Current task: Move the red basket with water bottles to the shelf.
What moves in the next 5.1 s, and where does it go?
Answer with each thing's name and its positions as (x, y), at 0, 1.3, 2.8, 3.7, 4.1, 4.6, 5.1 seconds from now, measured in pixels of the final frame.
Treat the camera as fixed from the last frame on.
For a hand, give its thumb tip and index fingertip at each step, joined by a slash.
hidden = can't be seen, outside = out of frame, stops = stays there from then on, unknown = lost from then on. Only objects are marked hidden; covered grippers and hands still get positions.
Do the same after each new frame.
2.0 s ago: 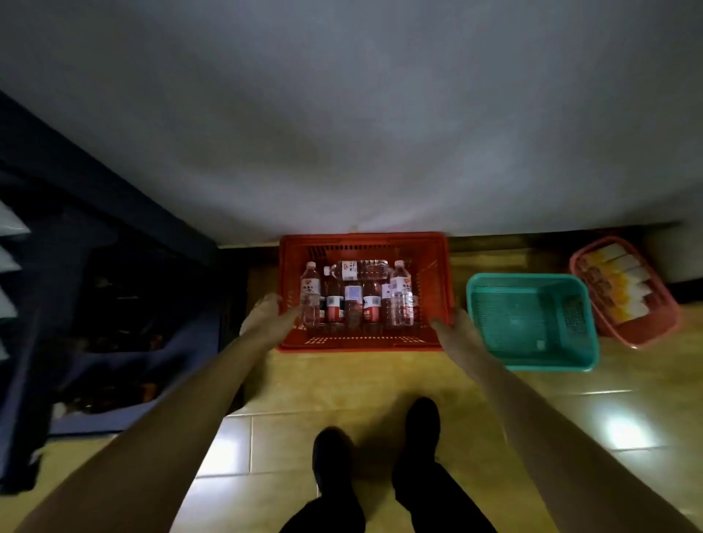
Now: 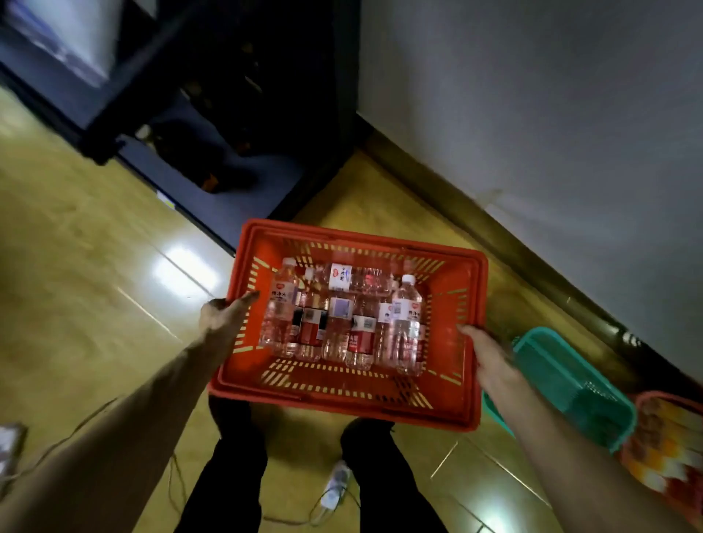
red plastic basket: (351, 324) outside outside outside outside outside outside
white-capped water bottle: (279, 304) outside outside outside outside outside outside
white-capped water bottle: (406, 322) outside outside outside outside outside outside
white-capped water bottle: (354, 279) outside outside outside outside outside outside
red-capped water bottle: (312, 322) outside outside outside outside outside outside
red-capped water bottle: (292, 327) outside outside outside outside outside outside
white-capped water bottle: (338, 322) outside outside outside outside outside outside
left hand: (256, 293)/(250, 306) outside outside outside outside outside outside
right hand: (450, 322)/(454, 328) outside/(26, 206) outside outside outside outside outside

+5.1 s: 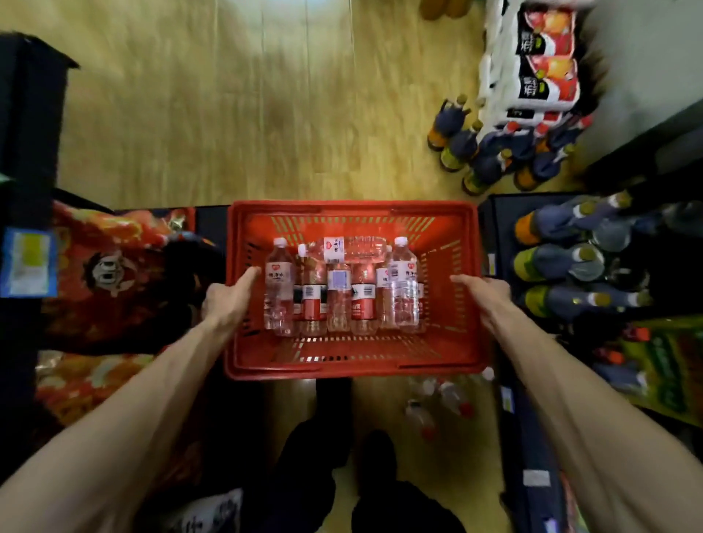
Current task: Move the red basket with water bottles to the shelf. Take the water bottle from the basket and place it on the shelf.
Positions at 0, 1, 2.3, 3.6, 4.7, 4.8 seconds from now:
red plastic basket: (355, 290) (357, 275) (357, 275) (357, 275) hidden hidden
white-capped water bottle: (279, 285) (304, 258) (317, 275) (688, 153) hidden hidden
white-capped water bottle: (404, 282) (396, 268) (395, 280) outside hidden hidden
red-capped water bottle: (313, 297) (328, 283) (328, 283) (328, 283) hidden hidden
red-capped water bottle: (295, 302) (310, 287) (310, 287) (310, 287) hidden hidden
left hand: (259, 260)/(247, 293) (315, 266)/(286, 245) (329, 281)/(308, 276) outside/(666, 99) unknown
right hand: (445, 281)/(456, 283) (401, 266)/(432, 249) (378, 286)/(397, 286) (700, 343)/outside unknown

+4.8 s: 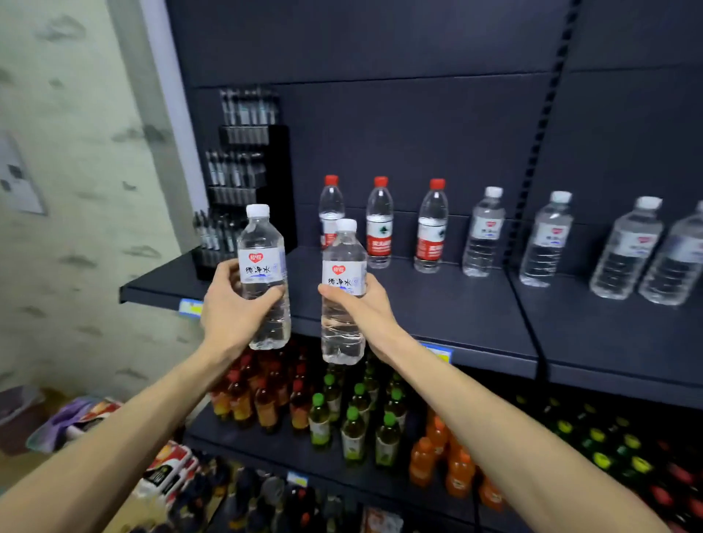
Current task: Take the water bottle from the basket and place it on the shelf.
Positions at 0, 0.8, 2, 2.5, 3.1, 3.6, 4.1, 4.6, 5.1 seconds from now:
white-capped water bottle: (264, 277) (508, 257) (567, 254) (536, 251) (538, 256) (560, 258) (565, 259) (576, 265) hidden
white-capped water bottle: (344, 292) (602, 271) (670, 264) (670, 264) (670, 264) (670, 264) (670, 264) (670, 264) hidden
left hand: (289, 289)/(256, 265) (531, 273)/(491, 243) (580, 276)/(548, 241) (546, 271)/(516, 238) (452, 267)/(431, 261) (436, 282)/(425, 276) (412, 287)/(402, 281) (335, 304)/(325, 299) outside
right hand: (325, 290)/(345, 279) (586, 281)/(596, 262) (678, 255)/outside (533, 245)/(533, 236) (529, 250)/(528, 240) (550, 254)/(550, 242) (558, 253)/(557, 240) (405, 299)/(410, 269) (221, 514)/(224, 494)

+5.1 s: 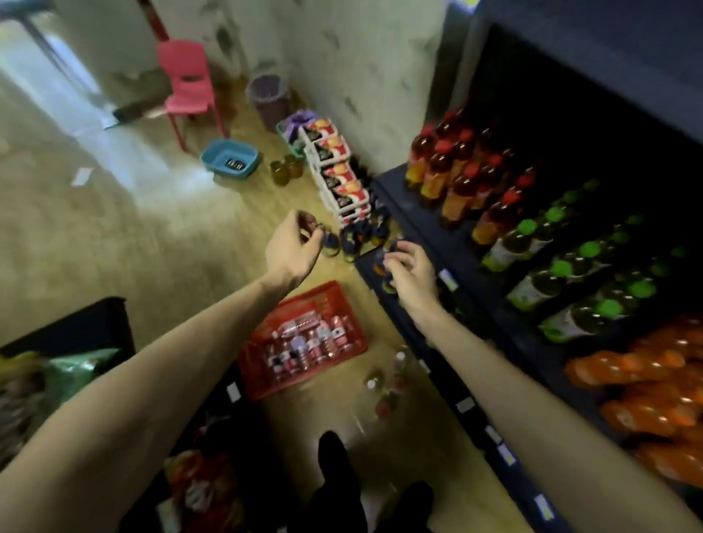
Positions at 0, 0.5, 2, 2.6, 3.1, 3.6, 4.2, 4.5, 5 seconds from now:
white-capped water bottle: (299, 325) (299, 325) (293, 328) (305, 333) (308, 335) (318, 296) (396, 212) (494, 138) outside
red-capped water bottle: (287, 356) (287, 356) (287, 356) (286, 354) (284, 347) (268, 303) (333, 203) (412, 112) outside
left hand: (322, 227)/(315, 227) (264, 311)/(260, 314) (298, 352)/(285, 359) (291, 359)/(284, 363) (291, 354)/(282, 356) (277, 309)/(267, 309) (339, 216)/(337, 209) (427, 139)/(418, 118) outside
right hand: (387, 261)/(396, 247) (328, 321)/(334, 317) (302, 337)/(305, 323) (305, 345)/(316, 335) (305, 345)/(318, 343) (309, 315)/(329, 307) (375, 236)/(394, 229) (456, 170)/(489, 152) outside

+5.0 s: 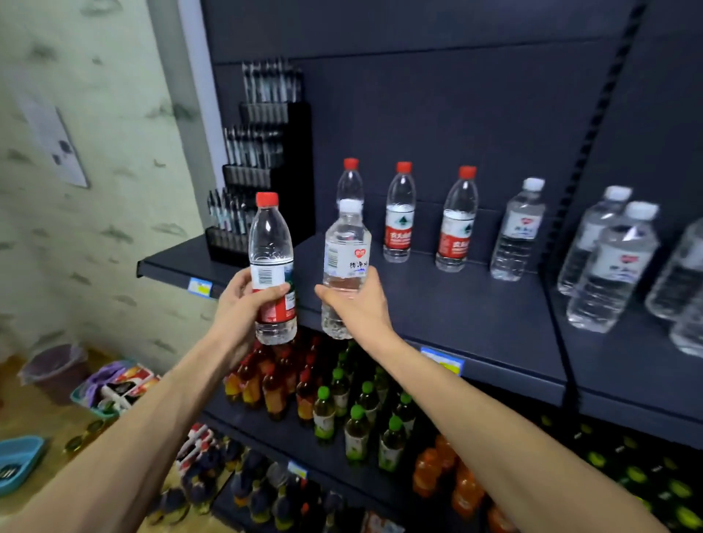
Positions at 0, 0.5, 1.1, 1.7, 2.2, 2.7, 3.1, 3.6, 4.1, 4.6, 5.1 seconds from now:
white-capped water bottle: (345, 268) (499, 265) (531, 250) (538, 246) (538, 246) (538, 246) (538, 246) (538, 246) (538, 246) (538, 246) hidden
red-capped water bottle: (272, 269) (395, 251) (411, 257) (454, 263) (589, 293) (588, 291) (485, 256) (469, 238) (466, 235) (462, 244) hidden
left hand: (286, 290)/(273, 272) (407, 276)/(393, 255) (420, 277)/(407, 257) (455, 295)/(437, 260) (478, 290)/(474, 273) (500, 288)/(502, 272) (379, 288)/(383, 274) (346, 288)/(348, 276) (357, 285)/(354, 270) (293, 287)/(287, 274) (92, 524)/(84, 531)
right hand: (320, 289)/(348, 270) (474, 281)/(507, 264) (500, 265)/(542, 256) (439, 253)/(453, 241) (576, 275)/(606, 254) (565, 274)/(589, 251) (466, 250)/(483, 224) (455, 249)/(469, 229) (444, 244)/(470, 227) (332, 286)/(335, 258) (152, 527)/(163, 499)

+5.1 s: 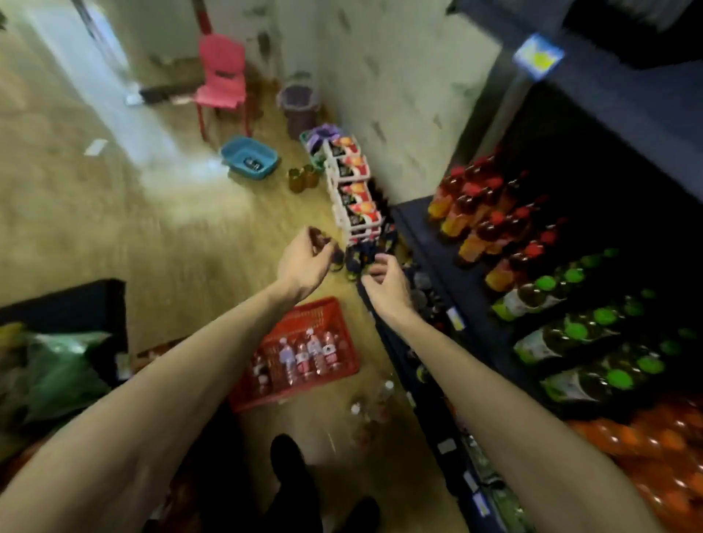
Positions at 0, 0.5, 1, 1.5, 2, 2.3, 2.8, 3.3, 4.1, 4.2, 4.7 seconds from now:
red-capped water bottle: (260, 371) (260, 371) (260, 371) (260, 371) (261, 370) (264, 355) (277, 285) (356, 203) outside outside outside
white-capped water bottle: (288, 360) (288, 360) (288, 360) (288, 360) (284, 362) (292, 349) (320, 287) (405, 231) outside outside outside
left hand: (329, 246)/(320, 246) (255, 329)/(249, 334) (259, 359)/(251, 363) (267, 367)/(255, 373) (270, 370)/(257, 375) (274, 358)/(260, 360) (289, 295)/(275, 286) (367, 222)/(351, 200) outside outside outside
right hand: (359, 280)/(370, 265) (310, 346)/(323, 340) (286, 357)/(294, 352) (275, 367)/(287, 361) (278, 367)/(290, 360) (282, 356)/(294, 349) (313, 293)/(321, 284) (393, 238)/(410, 226) outside outside unknown

